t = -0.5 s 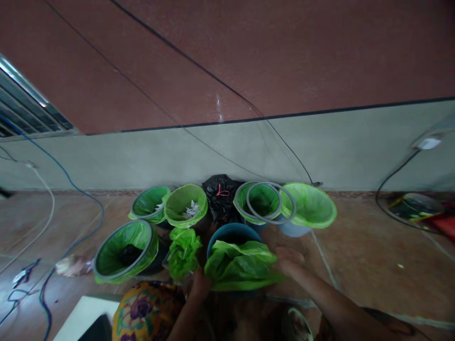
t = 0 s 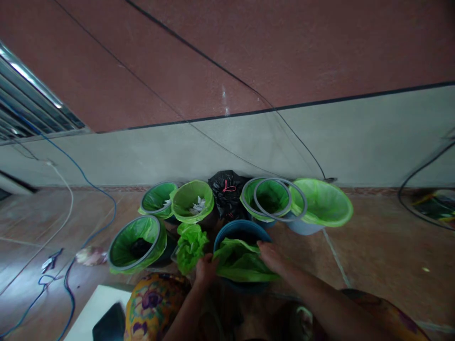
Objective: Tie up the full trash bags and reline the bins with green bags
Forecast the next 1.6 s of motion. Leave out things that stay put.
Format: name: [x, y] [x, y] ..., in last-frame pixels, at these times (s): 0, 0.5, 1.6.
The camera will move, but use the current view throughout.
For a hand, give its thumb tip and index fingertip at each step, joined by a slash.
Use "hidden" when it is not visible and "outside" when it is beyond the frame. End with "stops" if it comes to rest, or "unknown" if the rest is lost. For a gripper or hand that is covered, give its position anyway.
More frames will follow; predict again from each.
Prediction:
left hand: [217, 261]/[218, 266] [199, 269]/[197, 263] [223, 231]/[224, 233]

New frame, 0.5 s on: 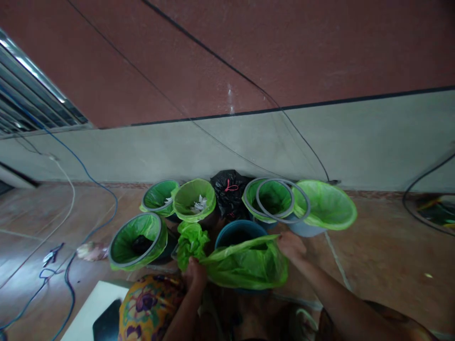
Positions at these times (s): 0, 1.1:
left hand: [200, 268]/[198, 261] [225, 230]/[226, 232]

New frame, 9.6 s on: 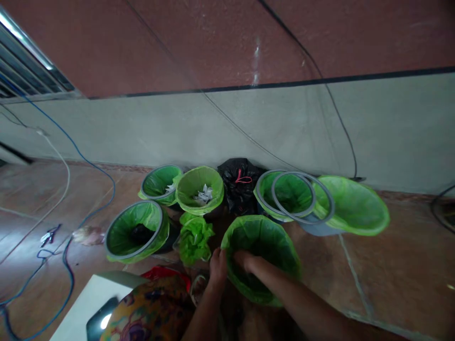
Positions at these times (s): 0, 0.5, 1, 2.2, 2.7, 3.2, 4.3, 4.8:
grey plastic bin rim ring: [303, 198] [303, 198] [303, 198] [303, 198] [273, 216] [257, 255] stops
left hand: [223, 251]/[224, 248] [230, 255]/[217, 243] [229, 251]/[222, 238] [240, 223]/[240, 217] [220, 219]/[225, 222] [223, 246]/[223, 241] [225, 253]/[224, 253] [224, 248]/[222, 245]

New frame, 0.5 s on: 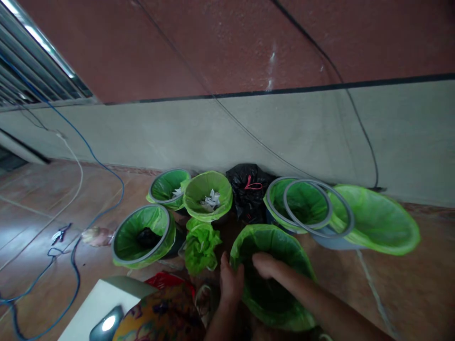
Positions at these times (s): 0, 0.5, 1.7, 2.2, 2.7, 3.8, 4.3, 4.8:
grey plastic bin rim ring: [318, 207] [318, 207] [318, 207] [288, 227] [269, 268] [270, 269] [270, 267] [266, 273]
left hand: [239, 266]/[225, 252] [239, 261]/[230, 247] [250, 232]/[249, 226] [231, 229]/[235, 231] [233, 257]/[232, 251] [234, 264]/[233, 264] [233, 258]/[231, 255] [236, 263]/[234, 260]

